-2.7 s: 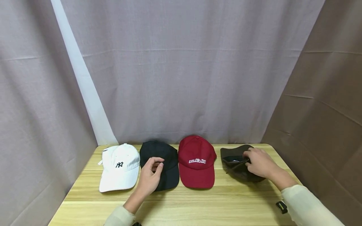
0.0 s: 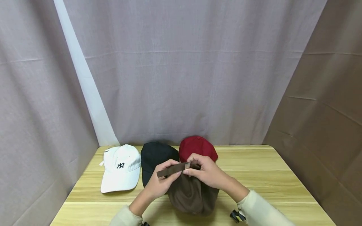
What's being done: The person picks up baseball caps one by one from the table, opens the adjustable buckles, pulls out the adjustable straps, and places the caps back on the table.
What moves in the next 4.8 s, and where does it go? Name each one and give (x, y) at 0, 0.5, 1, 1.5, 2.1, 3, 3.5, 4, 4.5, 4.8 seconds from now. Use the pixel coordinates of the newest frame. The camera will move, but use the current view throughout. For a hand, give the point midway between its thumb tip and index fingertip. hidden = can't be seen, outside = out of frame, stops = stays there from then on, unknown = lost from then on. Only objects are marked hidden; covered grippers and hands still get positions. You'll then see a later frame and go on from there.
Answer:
brown Colorado baseball cap: (193, 191) (189, 191) (188, 190) (187, 193) stops
left hand: (188, 167) (187, 168) (187, 167) (188, 170) (188, 169) (188, 172) (190, 176) stops

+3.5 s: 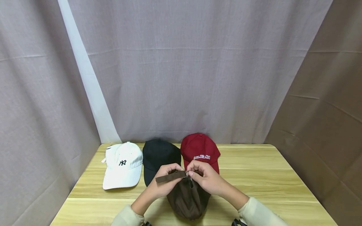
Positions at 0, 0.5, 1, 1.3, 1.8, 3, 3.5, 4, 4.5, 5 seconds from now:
right hand: (193, 173) (193, 173) (193, 173) (193, 173) (195, 175) (196, 178) stops

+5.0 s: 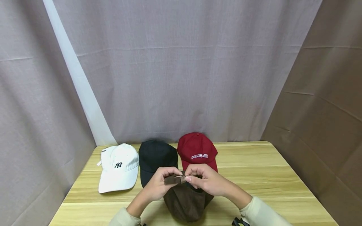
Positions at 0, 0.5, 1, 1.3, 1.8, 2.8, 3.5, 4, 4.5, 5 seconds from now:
brown Colorado baseball cap: (188, 198) (188, 200) (188, 200) (188, 201) (187, 200) (187, 202) (187, 201) (188, 201) (187, 199) (187, 184)
left hand: (189, 179) (187, 179) (187, 180) (187, 180) (187, 180) (187, 182) (187, 181) (187, 181) (185, 177) (172, 159)
right hand: (193, 180) (193, 181) (194, 181) (195, 181) (192, 183) (193, 184) (194, 183) (193, 184) (194, 177) (206, 159)

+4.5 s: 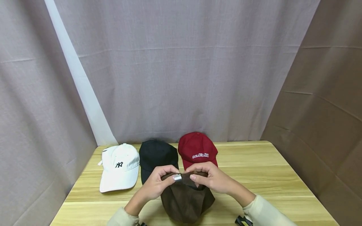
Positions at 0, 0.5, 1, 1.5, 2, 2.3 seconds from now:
brown Colorado baseball cap: (187, 198) (187, 183) (174, 174) (177, 177) (188, 175) (197, 165)
left hand: (185, 176) (173, 158) (153, 147) (150, 151) (162, 157) (167, 159)
right hand: (194, 176) (206, 159) (204, 178) (205, 177) (212, 164) (221, 153)

